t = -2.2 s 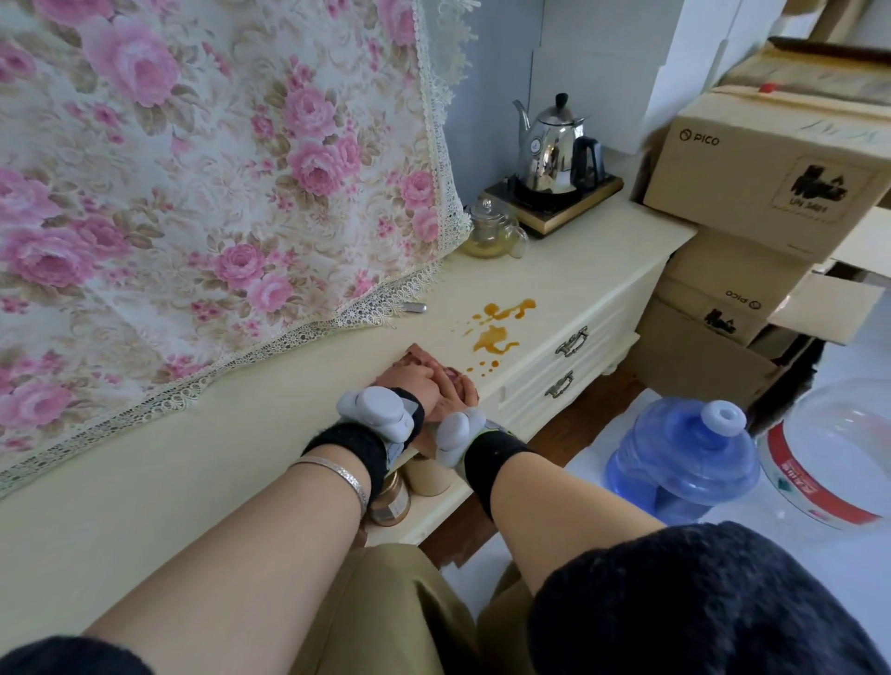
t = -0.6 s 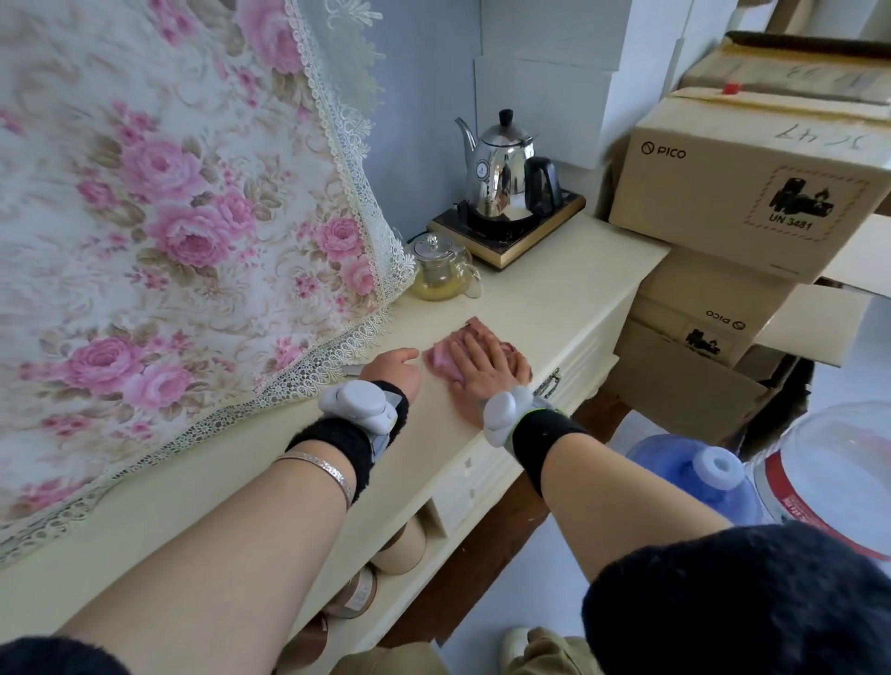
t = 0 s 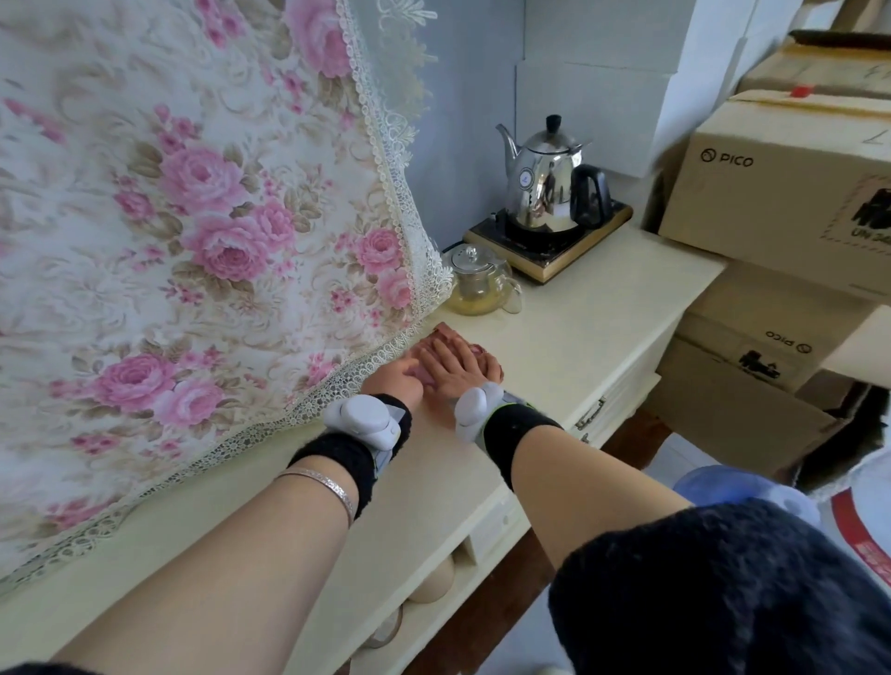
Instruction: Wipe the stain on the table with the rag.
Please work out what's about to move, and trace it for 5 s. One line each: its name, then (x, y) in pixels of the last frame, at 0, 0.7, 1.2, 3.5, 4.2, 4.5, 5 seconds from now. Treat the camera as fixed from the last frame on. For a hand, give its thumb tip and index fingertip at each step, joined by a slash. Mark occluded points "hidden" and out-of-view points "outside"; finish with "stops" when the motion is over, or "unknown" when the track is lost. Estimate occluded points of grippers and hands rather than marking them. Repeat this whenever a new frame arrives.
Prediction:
pink rag: (451, 356) (439, 337) (497, 348) (671, 259) (615, 317) (570, 358) (497, 422)
left hand: (412, 379)/(425, 368) (404, 367)/(408, 351) (472, 367)/(481, 358) (662, 271)/(660, 280) (601, 329)/(595, 325) (556, 376)/(552, 361) (479, 453)/(476, 434)
right hand: (416, 373)/(421, 344) (399, 350)/(402, 320) (468, 359)/(468, 331) (651, 274)/(651, 248) (591, 332)/(596, 299) (547, 374)/(548, 337) (472, 441)/(472, 399)

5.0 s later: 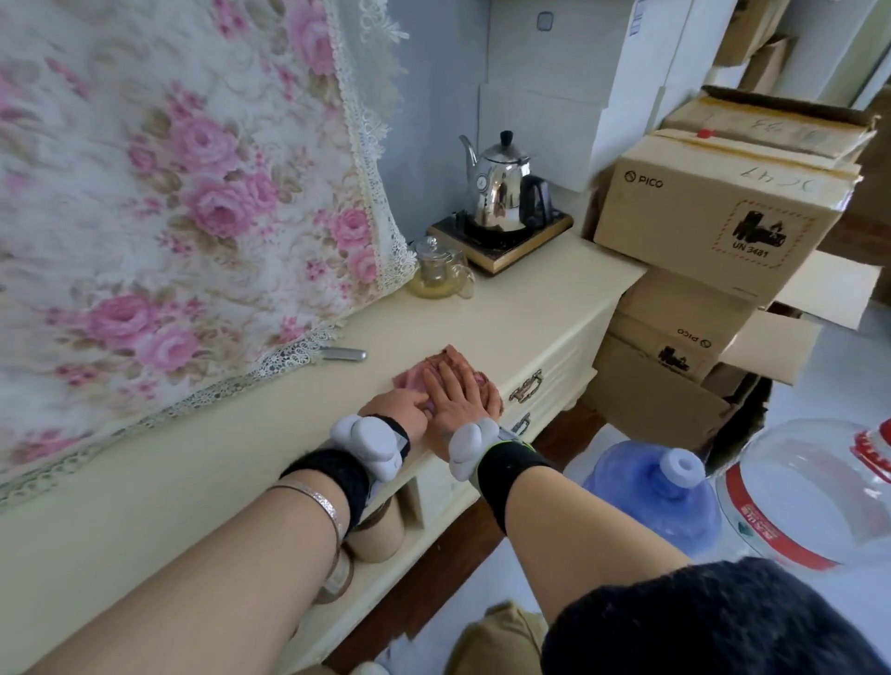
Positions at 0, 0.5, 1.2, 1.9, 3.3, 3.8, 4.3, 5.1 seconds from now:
pink rag: (444, 383) (335, 460) outside outside outside outside outside outside
left hand: (426, 403)/(426, 392) (302, 503)/(308, 484) outside outside outside outside outside outside
right hand: (422, 399)/(425, 366) (310, 486)/(312, 438) outside/(36, 647) outside outside outside outside outside

